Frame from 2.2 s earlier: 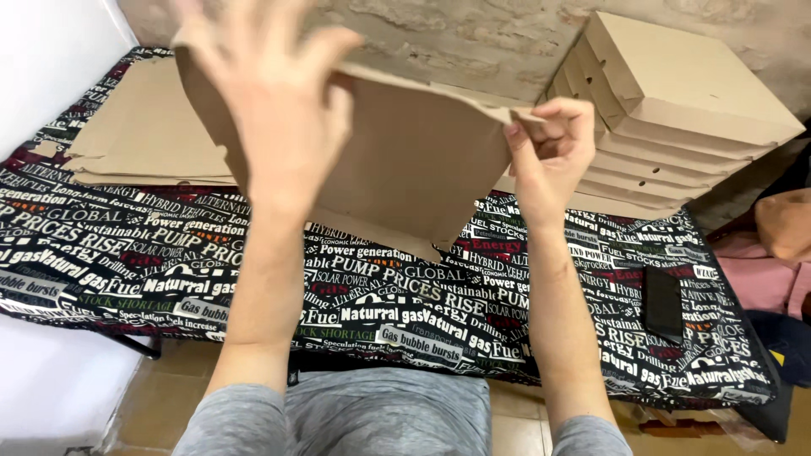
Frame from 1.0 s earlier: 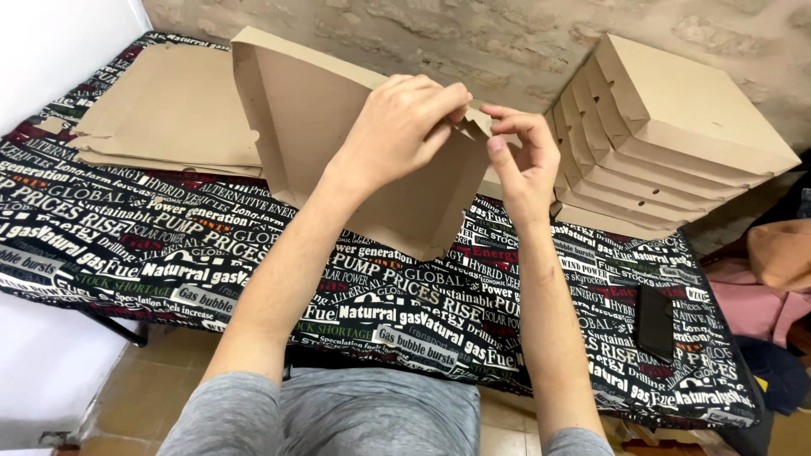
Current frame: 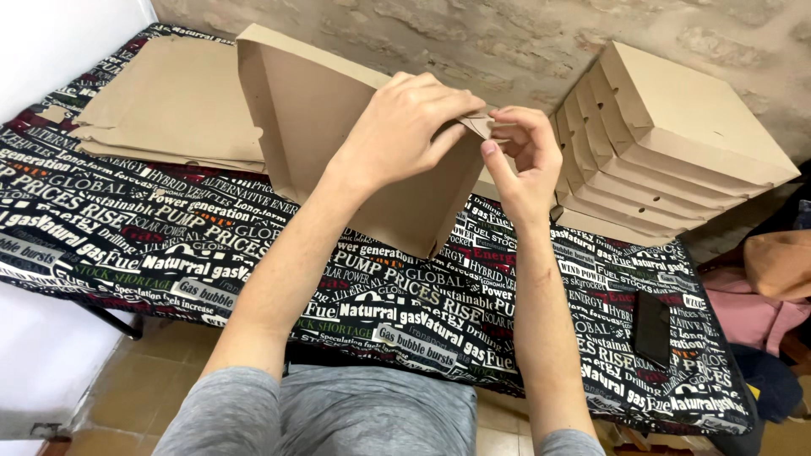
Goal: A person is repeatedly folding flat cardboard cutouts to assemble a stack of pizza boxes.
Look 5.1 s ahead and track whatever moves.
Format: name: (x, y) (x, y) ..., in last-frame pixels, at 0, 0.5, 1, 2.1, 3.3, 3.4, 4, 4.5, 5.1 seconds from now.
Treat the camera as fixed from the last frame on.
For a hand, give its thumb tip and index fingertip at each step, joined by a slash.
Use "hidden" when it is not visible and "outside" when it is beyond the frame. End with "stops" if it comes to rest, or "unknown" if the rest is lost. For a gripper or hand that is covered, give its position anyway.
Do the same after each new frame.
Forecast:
cardboard pizza box base: (355, 152) (411, 120) (425, 126) (361, 168) (407, 148) (409, 161) (373, 182) (368, 179) (352, 151)
left hand: (465, 125)/(479, 111) (310, 36)/outside (279, 25)/outside (437, 127)/(458, 124) (264, 26)/(277, 5) (276, 51)/(304, 6) (479, 138)/(496, 128) (472, 143)/(492, 127) (302, 91)/(338, 65)
right hand: (488, 140)/(498, 120) (536, 153)/(537, 122) (540, 137)/(572, 104) (519, 140)/(512, 149) (546, 127)/(574, 118) (542, 126)/(565, 121) (527, 144)/(528, 140) (505, 154)/(516, 142) (508, 157)/(514, 135)

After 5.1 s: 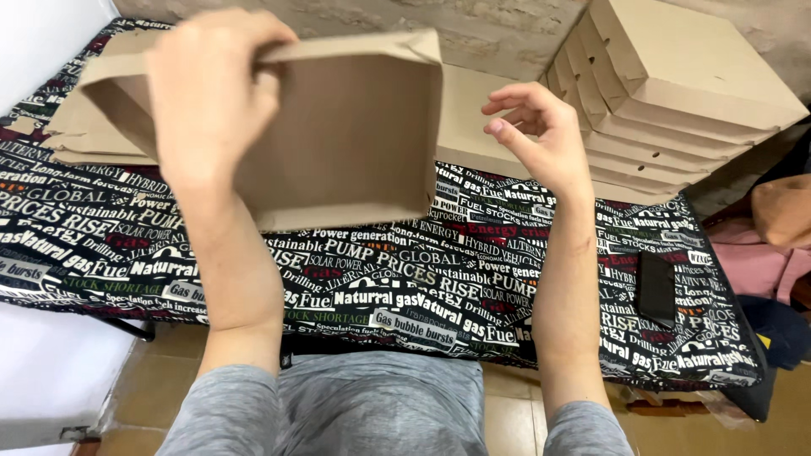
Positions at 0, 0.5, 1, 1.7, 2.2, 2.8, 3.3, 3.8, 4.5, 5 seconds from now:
cardboard pizza box base: (298, 133) (372, 81) (420, 79) (444, 111) (449, 111) stops
left hand: (258, 73)/(293, 40) outside (329, 73)/(333, 47) (384, 103)/(374, 92) (384, 84)/(373, 83) (299, 138)/(267, 121) (301, 137)/(274, 123) (298, 134)/(272, 117) (301, 133)/(271, 125) (299, 123)/(285, 132)
right hand: (488, 124)/(493, 99) (508, 98)/(540, 46) (505, 128)/(522, 89) (513, 137)/(528, 109) (444, 163)/(443, 141) (366, 201)/(360, 192) stops

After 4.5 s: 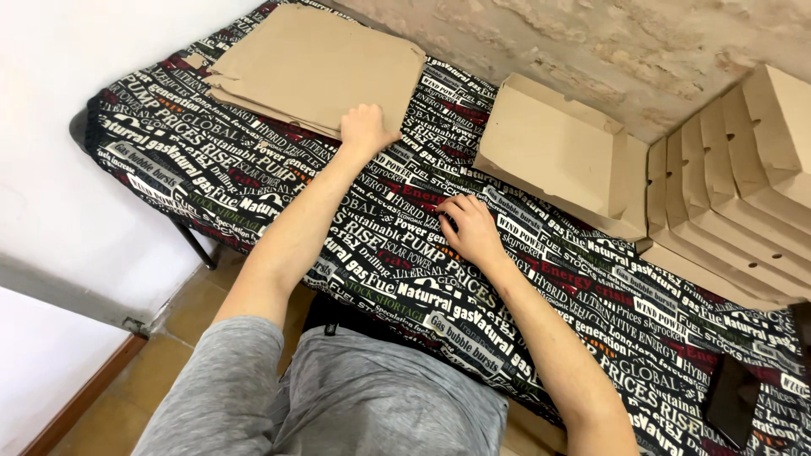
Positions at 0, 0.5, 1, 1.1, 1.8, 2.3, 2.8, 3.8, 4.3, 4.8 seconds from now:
cardboard pizza box lid: (319, 70) (319, 70) (319, 70) (319, 70) (319, 70) (319, 70) (310, 68) (296, 28) outside outside
flat cardboard cutout: hidden hidden hidden hidden hidden hidden hidden (337, 101) (341, 146) (249, 84)
left hand: (401, 136)/(377, 122) (402, 126)/(387, 131) (398, 127)/(387, 123) (385, 135)/(380, 124) (369, 141)/(375, 121) (370, 133)/(377, 125) (370, 126)/(374, 122) (309, 29)/(329, 9) outside outside
right hand: (440, 216)/(437, 211) (441, 218)/(437, 213) (441, 218)/(437, 213) (440, 217)/(436, 212) (440, 217)/(437, 212) (441, 216)/(438, 210) (441, 216)/(439, 210) (444, 206)/(441, 197) (390, 236)/(380, 209) (307, 157)/(316, 163)

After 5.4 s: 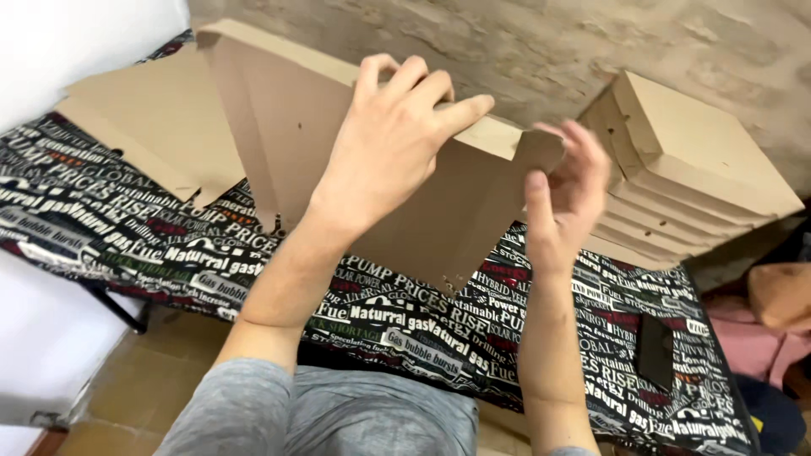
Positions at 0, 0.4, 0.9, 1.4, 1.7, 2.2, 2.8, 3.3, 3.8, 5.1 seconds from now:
cardboard pizza box lid: (367, 165) (375, 153) (381, 158) (378, 156) (372, 154) (422, 138) (393, 163) (381, 166) (362, 161) (391, 170)
left hand: (418, 122)/(481, 101) (443, 118)/(489, 109) (470, 144)/(489, 127) (482, 157)/(481, 153) (465, 143)/(496, 127) (303, 6)/outside (467, 146)/(501, 139) (460, 158)/(496, 143) (447, 143)/(491, 119) (492, 166)/(505, 152)
right hand: (532, 173)/(568, 132) (526, 156)/(529, 126) (527, 159)/(503, 142) (494, 160)/(522, 165) (477, 183)/(510, 164) (560, 155)/(577, 142) (521, 166)/(512, 151) (490, 172)/(520, 159) (467, 205)/(489, 158) (540, 182)/(539, 167)

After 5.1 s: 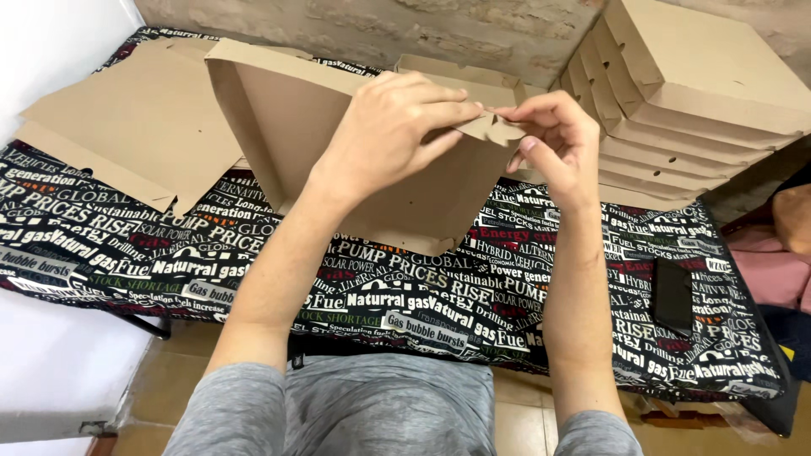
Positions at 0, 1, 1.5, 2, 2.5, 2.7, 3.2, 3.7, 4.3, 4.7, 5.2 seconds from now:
cardboard pizza box base: (482, 91) (482, 91) (482, 91) (482, 91) (482, 91) (482, 91) (482, 91) (482, 91) (482, 91) (482, 91) (459, 118)
cardboard pizza box lid: (355, 152) (349, 152) (342, 149) (358, 131) (371, 134) (362, 152) (349, 154) (338, 157) (333, 149) (312, 66) (440, 30)
left hand: (465, 130)/(477, 112) (461, 143)/(467, 115) (465, 133)/(470, 114) (306, 13)/(314, 4) (252, 15)/outside (332, 86)/(366, 43) (416, 115)/(434, 105) (434, 125)/(437, 110) (377, 113)/(385, 82) (202, 66)/(222, 19) (343, 65)/(369, 16)
right hand: (521, 139)/(518, 122) (478, 144)/(494, 131) (462, 160)/(490, 103) (482, 170)/(488, 152) (497, 149)/(492, 121) (491, 139)/(466, 104) (506, 121)/(483, 105) (480, 128)/(467, 108) (451, 148)/(462, 83) (480, 133)/(472, 108) (479, 171)/(462, 167)

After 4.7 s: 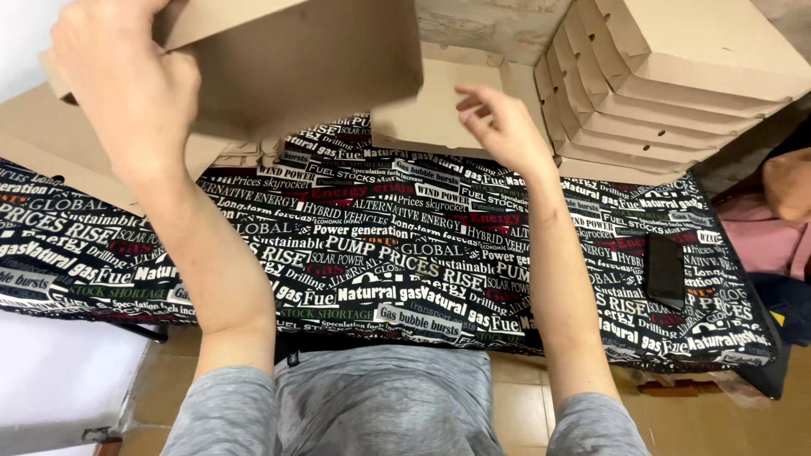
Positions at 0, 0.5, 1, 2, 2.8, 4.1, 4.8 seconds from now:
cardboard pizza box base: (450, 108) (437, 107) (433, 161) (437, 183) (405, 181) (419, 181) (422, 187)
cardboard pizza box lid: (279, 57) (411, 11) (443, 97) (438, 122) (438, 126) (453, 121) (443, 130)
left hand: (160, 64)/(176, 11) (312, 54)/outside (386, 80)/(417, 71) (410, 187)/(431, 120) (381, 167)/(374, 132) (360, 151)/(369, 139) (368, 144)/(348, 123)
right hand: (462, 119)/(452, 92) (465, 157)/(447, 154) (436, 217)/(419, 209) (450, 220)/(426, 201) (454, 214)/(427, 200) (460, 212)/(454, 205) (490, 189)/(522, 159)

